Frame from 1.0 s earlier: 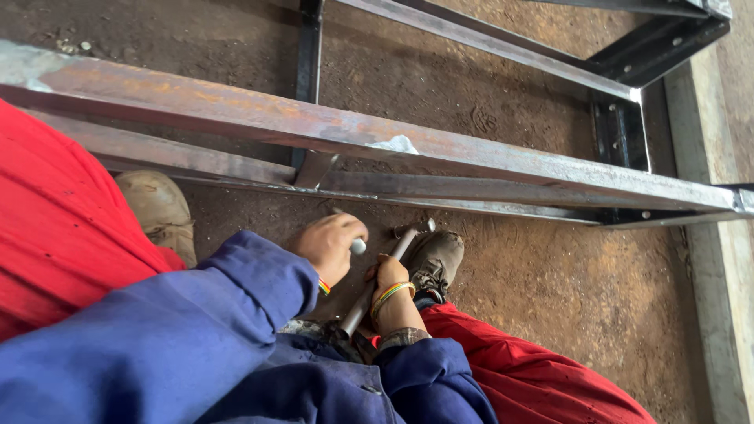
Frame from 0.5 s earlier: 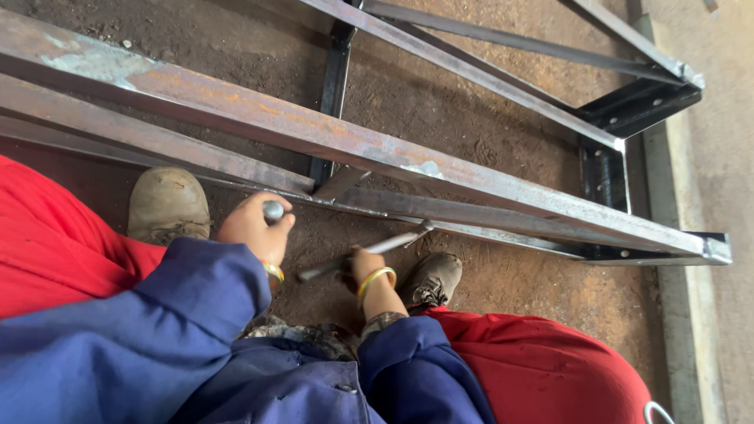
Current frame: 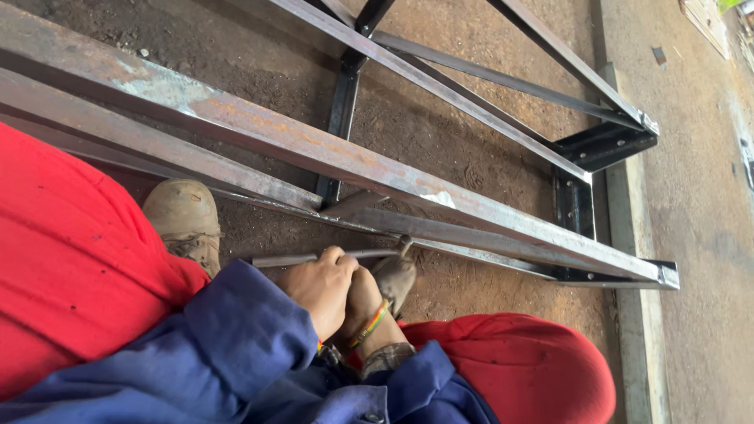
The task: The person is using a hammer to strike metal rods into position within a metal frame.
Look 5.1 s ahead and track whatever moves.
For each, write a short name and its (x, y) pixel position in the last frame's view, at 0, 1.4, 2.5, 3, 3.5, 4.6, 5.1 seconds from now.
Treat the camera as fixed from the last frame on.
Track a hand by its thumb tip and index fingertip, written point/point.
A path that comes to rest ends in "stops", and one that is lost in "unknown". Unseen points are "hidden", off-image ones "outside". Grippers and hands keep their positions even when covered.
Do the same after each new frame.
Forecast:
short steel rod (punch): hidden hidden (333, 199) (329, 197) (325, 195) (320, 200) (308, 203)
left hand: (347, 288)/(349, 272) (245, 152)/(228, 115) (286, 176)/(284, 106) (289, 180)/(287, 118) (283, 174)/(285, 109) (276, 178)/(283, 114) (281, 174)/(287, 113)
right hand: (326, 256)/(315, 261) (308, 207)/(314, 203) (313, 206)/(326, 194) (302, 203)/(315, 194) (306, 211)/(321, 190) (308, 202)/(307, 206) (317, 193)/(311, 197)

